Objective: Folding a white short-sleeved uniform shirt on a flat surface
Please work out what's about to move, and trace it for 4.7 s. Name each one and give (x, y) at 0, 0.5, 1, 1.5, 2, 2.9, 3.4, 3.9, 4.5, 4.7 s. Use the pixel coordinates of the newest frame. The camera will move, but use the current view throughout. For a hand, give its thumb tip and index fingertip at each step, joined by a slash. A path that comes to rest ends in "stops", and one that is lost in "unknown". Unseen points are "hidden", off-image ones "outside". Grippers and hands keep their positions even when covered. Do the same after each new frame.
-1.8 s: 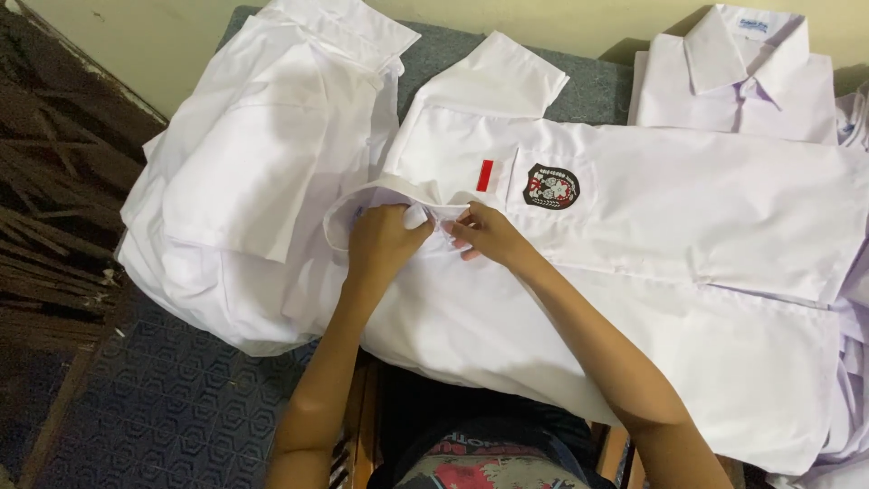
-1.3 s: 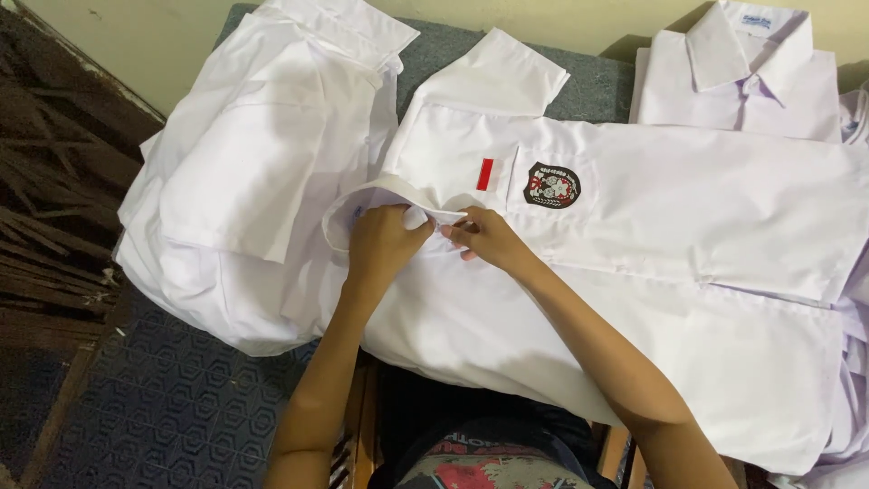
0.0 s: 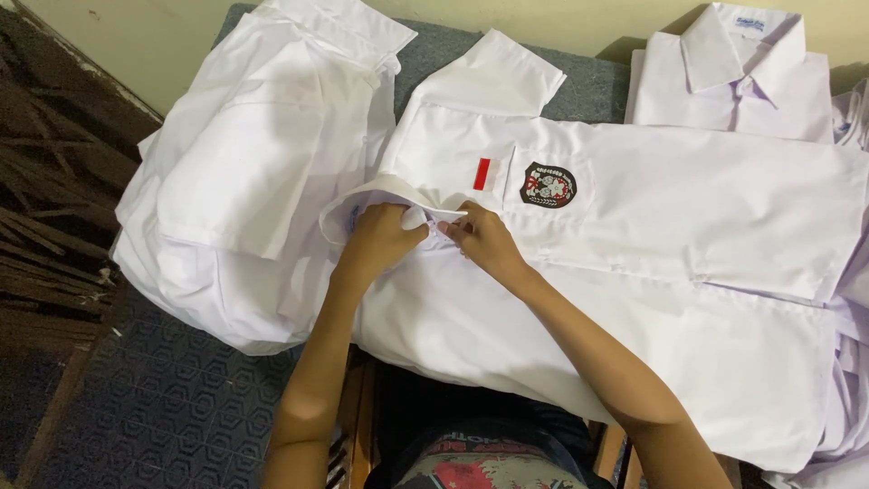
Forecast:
left hand: (433, 228)/(414, 231) (435, 227)/(414, 230) (437, 222)/(417, 227) (444, 227)/(420, 227) (441, 213)/(416, 224) (434, 208)/(415, 217) (438, 209)/(418, 216) (440, 211)/(412, 217) (422, 216)/(402, 231) (423, 219)/(407, 231)
right hand: (443, 228)/(449, 230) (444, 225)/(451, 231) (445, 222)/(448, 223) (443, 226)/(438, 233) (452, 222)/(445, 223) (448, 225)/(440, 214) stops

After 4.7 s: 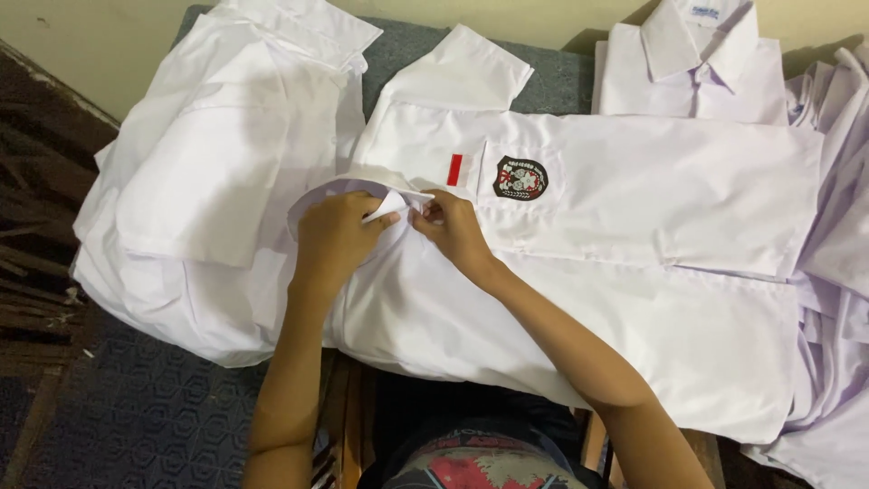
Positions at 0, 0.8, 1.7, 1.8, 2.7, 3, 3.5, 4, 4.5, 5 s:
left hand: (395, 216)/(380, 230) (396, 213)/(386, 211) (414, 217)/(409, 222) (407, 219)/(400, 220) (406, 225)/(392, 224) (409, 226)/(398, 221) (403, 223)/(393, 230) (413, 213)/(404, 222) stops
right hand: (408, 215)/(419, 208) (416, 222)/(427, 237) (413, 219)/(421, 222) (407, 221)/(415, 218) (410, 225)/(413, 220) (411, 225)/(416, 221) (407, 228)/(415, 229) (422, 225)/(417, 225) (420, 228)/(421, 227) (413, 229)/(416, 230)

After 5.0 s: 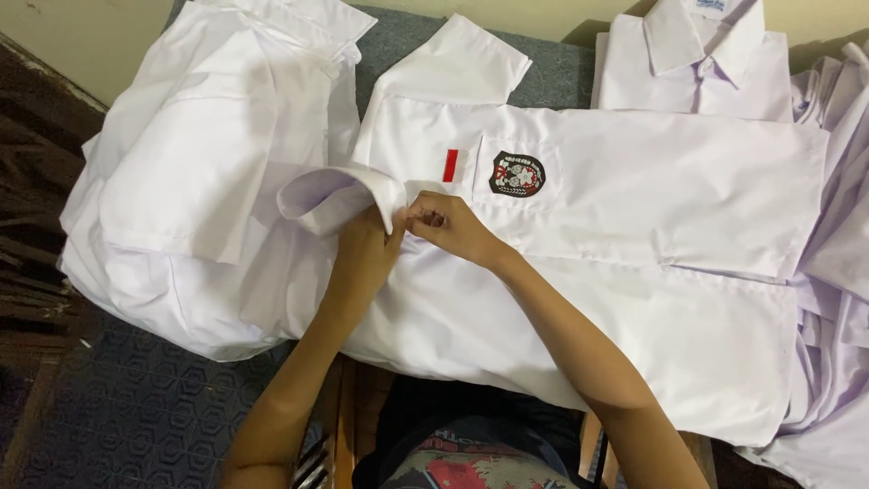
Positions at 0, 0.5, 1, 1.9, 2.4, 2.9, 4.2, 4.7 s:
left hand: (406, 210)/(395, 218) (409, 204)/(397, 215) (410, 200)/(404, 220) (397, 217)/(396, 225) (398, 210)/(398, 223) (399, 208)/(388, 230) (384, 229)/(355, 185) (348, 197)/(331, 218)
right hand: (407, 226)/(410, 227) (406, 214)/(416, 210) (415, 217)/(417, 209) (400, 222)/(408, 213) (408, 215)/(410, 207) (411, 213)/(411, 205) (415, 208)/(409, 200) (416, 203)/(408, 182)

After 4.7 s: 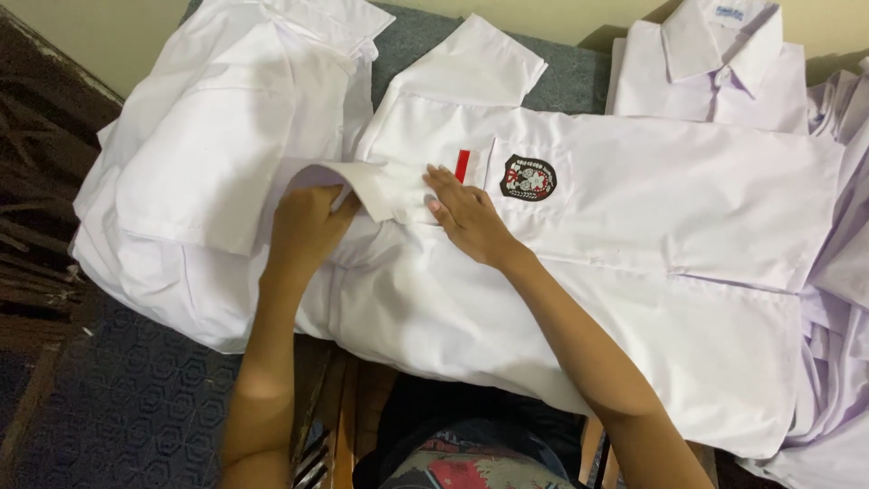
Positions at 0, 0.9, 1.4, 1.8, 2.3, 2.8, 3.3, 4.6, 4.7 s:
white short-sleeved uniform shirt with badge: (553, 254) (551, 256) (550, 255) (551, 257) (550, 256) (558, 252) (569, 258) stops
left hand: (362, 193)/(344, 214) (345, 198)/(330, 223) (356, 196)/(346, 211) (355, 194)/(349, 194) (352, 195)/(344, 194) (346, 197)/(339, 193) (385, 210)/(347, 211) (401, 222)/(378, 192) (472, 271)/(484, 253)
right hand: (431, 202)/(422, 180) (403, 241)/(393, 229) (394, 230)/(396, 222) (389, 228)/(386, 216) (445, 247)/(434, 225) (626, 266)/(622, 234) (790, 321)/(793, 300) (661, 287)/(640, 274) (566, 307)/(557, 290)

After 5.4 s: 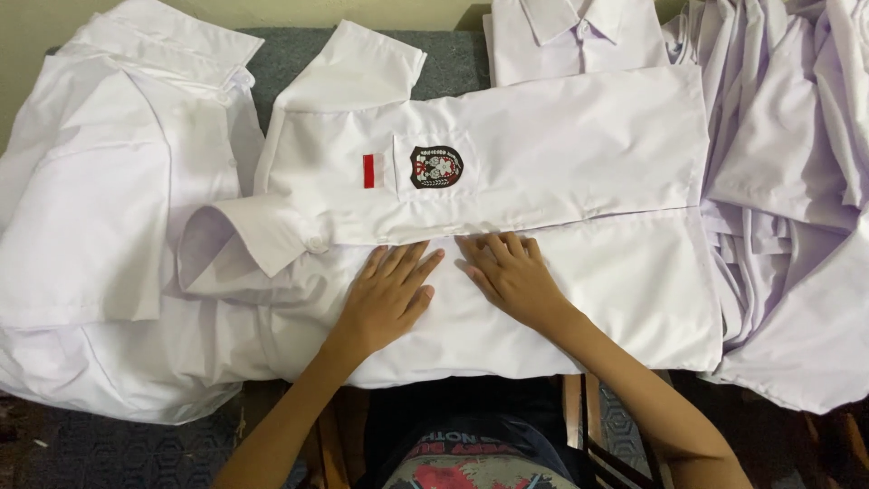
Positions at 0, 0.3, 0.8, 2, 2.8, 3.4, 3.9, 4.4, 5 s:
left hand: (430, 290)/(442, 253) (430, 292)/(442, 255) (430, 292)/(442, 255) (432, 293)/(445, 258) (412, 286)/(418, 252) (328, 268)/(322, 226) (321, 262)/(320, 225) (322, 261)/(324, 229) (321, 267)/(323, 233)
right hand: (469, 273)/(463, 246) (463, 260)/(459, 246) (506, 247)/(512, 246) (694, 227)/(708, 238) (715, 200)/(717, 201) (703, 206)/(704, 199) (707, 214)/(706, 206) (694, 190)/(706, 201) (690, 200)/(708, 201)

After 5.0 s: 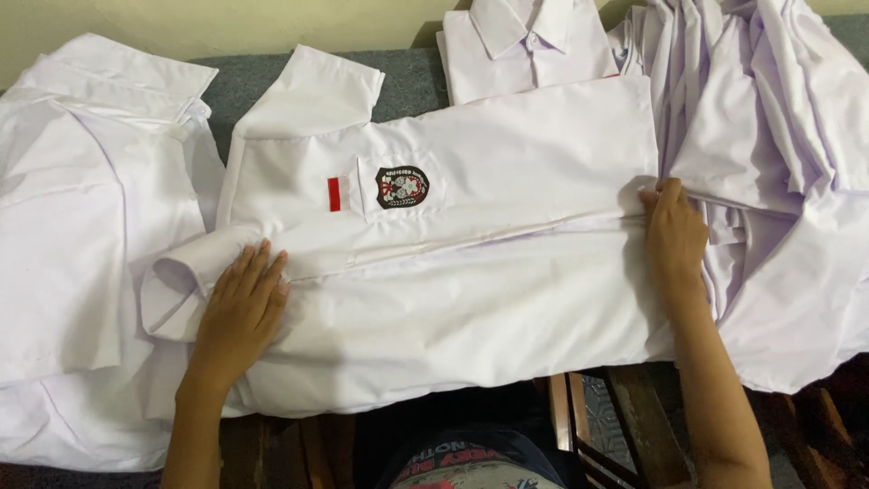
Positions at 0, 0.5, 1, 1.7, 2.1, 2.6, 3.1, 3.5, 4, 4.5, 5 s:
left hand: (286, 291)/(287, 256) (378, 286)/(386, 248) (376, 285)/(386, 248) (375, 287)/(385, 248) (418, 303)/(428, 263) (430, 323)/(438, 277) (401, 316)/(402, 271) (383, 323)/(384, 278) (302, 366)/(285, 318) (256, 389)/(224, 375) (247, 404)/(250, 400)
right hand: (646, 194)/(663, 194) (510, 240)/(505, 223) (513, 243)/(513, 239) (677, 227)/(688, 229) (518, 257)/(512, 246) (543, 272)/(533, 240) (574, 262)/(571, 229) (609, 241)/(613, 216) (622, 237)/(627, 217) (546, 295)/(533, 256) (314, 309)/(289, 290)

